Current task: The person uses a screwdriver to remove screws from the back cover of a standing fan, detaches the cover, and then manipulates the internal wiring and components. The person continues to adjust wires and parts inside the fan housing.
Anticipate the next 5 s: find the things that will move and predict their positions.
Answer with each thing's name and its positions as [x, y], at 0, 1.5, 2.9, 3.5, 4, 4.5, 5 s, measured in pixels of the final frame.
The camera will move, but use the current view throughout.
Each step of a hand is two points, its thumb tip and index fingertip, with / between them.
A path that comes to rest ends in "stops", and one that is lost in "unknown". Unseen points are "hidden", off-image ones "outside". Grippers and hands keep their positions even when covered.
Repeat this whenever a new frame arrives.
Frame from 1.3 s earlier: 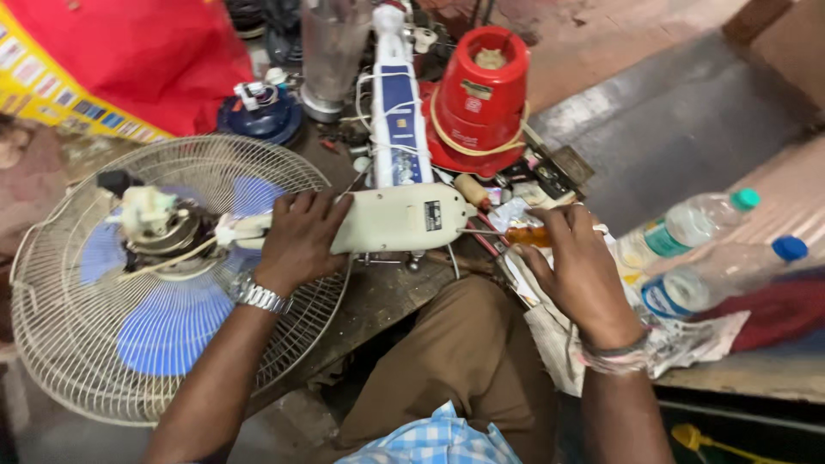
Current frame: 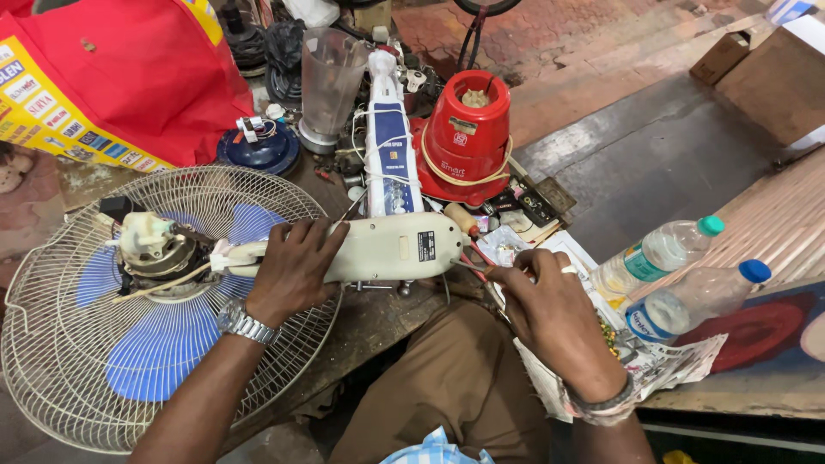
orange-handled screwdriver: hidden [501, 303] [398, 281] [403, 278] [320, 273] [333, 264] hidden
left hand: [332, 291]/[341, 223] [324, 291]/[338, 217] [325, 292]/[340, 214] [290, 288]/[280, 219] stops
right hand: [498, 300]/[488, 270] [524, 326]/[535, 303] [399, 299]/[398, 254] [427, 288]/[430, 272] [341, 287]/[334, 265] [355, 273]/[352, 256] [269, 319]/[287, 276]

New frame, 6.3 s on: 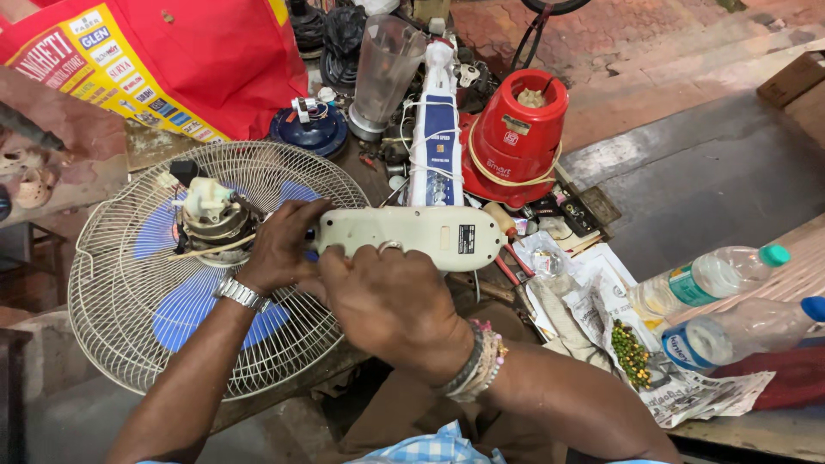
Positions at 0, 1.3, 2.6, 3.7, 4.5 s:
orange-handled screwdriver: [312, 256] [624, 270] [448, 328] [470, 325] [459, 327]
cream plastic fan back cover: [402, 235] [391, 122] [306, 66] [313, 124] [313, 124]
left hand: [332, 263]/[326, 200] [318, 184]/[286, 116] [295, 114]/[253, 77] [336, 275]/[328, 216] [339, 273]/[326, 216]
right hand: [317, 286]/[349, 273] [678, 307]/[709, 309] [476, 346]/[478, 337] [497, 338]/[502, 330] [481, 342]/[486, 334]

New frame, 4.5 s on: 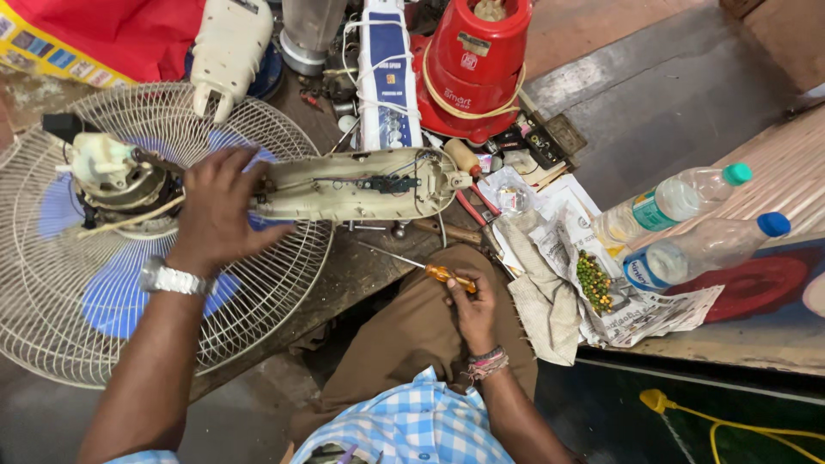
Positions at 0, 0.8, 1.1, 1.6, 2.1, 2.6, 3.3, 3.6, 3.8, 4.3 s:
orange-handled screwdriver: [428, 268] [429, 271] [444, 278] [427, 274] [426, 270] [414, 266] [407, 252] stops
left hand: [288, 225]/[261, 162] [435, 183]/[433, 178] [455, 240]/[448, 229] [432, 222]/[427, 205] [282, 227]/[252, 159] [285, 220]/[255, 161] stops
right hand: [451, 281]/[455, 272] [451, 285]/[455, 277] [450, 287]/[454, 279] [448, 289]/[452, 280] [448, 283]/[454, 271] [439, 274]/[446, 259] [468, 190]/[463, 179] stops

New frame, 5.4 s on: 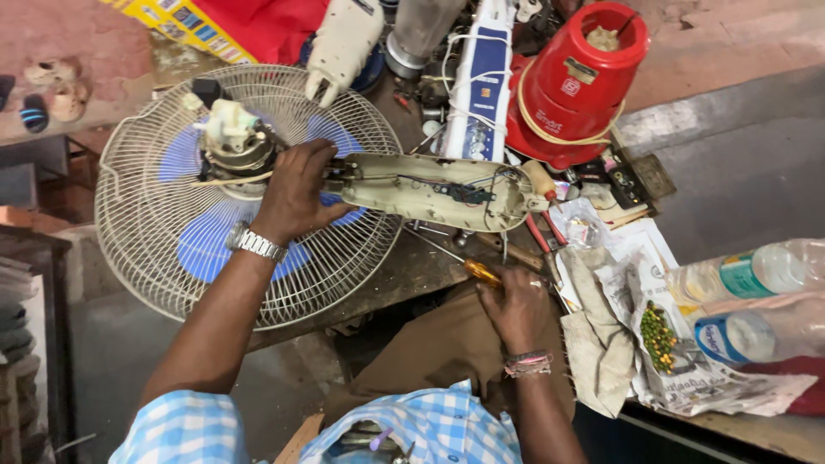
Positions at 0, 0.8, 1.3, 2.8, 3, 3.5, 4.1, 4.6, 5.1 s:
orange-handled screwdriver: [467, 263] [467, 264] [470, 269] [356, 179] hidden hidden hidden [364, 173] [362, 171]
left hand: [351, 208]/[336, 145] [353, 210]/[335, 157] [363, 211]/[349, 151] [361, 203]/[356, 155] [362, 203]/[354, 157] [354, 205]/[356, 157] [355, 205]/[355, 153] [366, 205]/[357, 147] [373, 187]/[369, 175]
right hand: [480, 286]/[495, 269] [485, 285]/[496, 270] [485, 288]/[494, 271] [352, 212]/[344, 201] [362, 192]/[340, 168] [344, 200]/[353, 194] [339, 207]/[324, 187] [367, 203]/[338, 189] [342, 202]/[350, 145]

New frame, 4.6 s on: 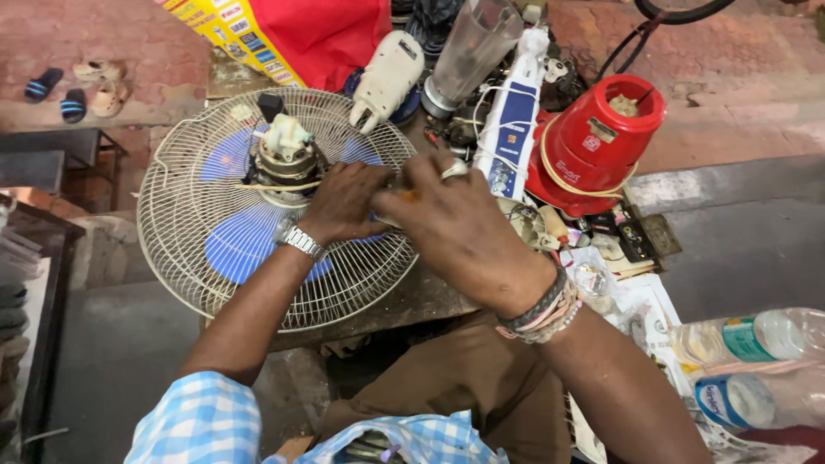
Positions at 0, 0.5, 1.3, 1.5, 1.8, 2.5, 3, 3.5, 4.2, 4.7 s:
orange-handled screwdriver: [407, 196] [407, 194] [405, 192] [405, 191] [446, 230] [503, 285] [481, 323] [434, 297] [423, 311] hidden
left hand: [390, 228]/[391, 174] [404, 211]/[402, 199] [397, 210]/[392, 198] [395, 210]/[406, 193] [395, 210]/[396, 194] [387, 205]/[382, 196] [389, 207]/[381, 200] [418, 279]/[415, 267] [460, 294]/[461, 301] [428, 319]/[419, 293]
right hand: [411, 221]/[390, 205] [386, 218]/[401, 170] [392, 208]/[414, 190] [402, 218]/[393, 203] [414, 211]/[409, 200] [525, 315]/[528, 292] [493, 347]/[502, 339] [443, 328]/[448, 303] [469, 302]/[468, 293] [536, 283]/[537, 278]

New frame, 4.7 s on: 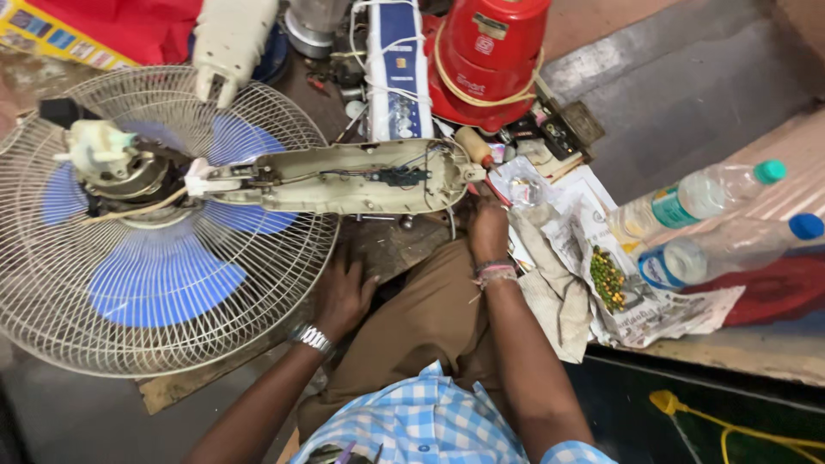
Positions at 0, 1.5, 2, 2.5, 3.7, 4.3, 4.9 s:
left hand: [376, 278]/[360, 255] [346, 185]/[330, 163] [343, 189]/[332, 179] [339, 199]/[327, 199] [333, 188]/[330, 183] stops
right hand: [474, 206]/[475, 200] [404, 263]/[405, 254] [403, 264]/[409, 260] stops

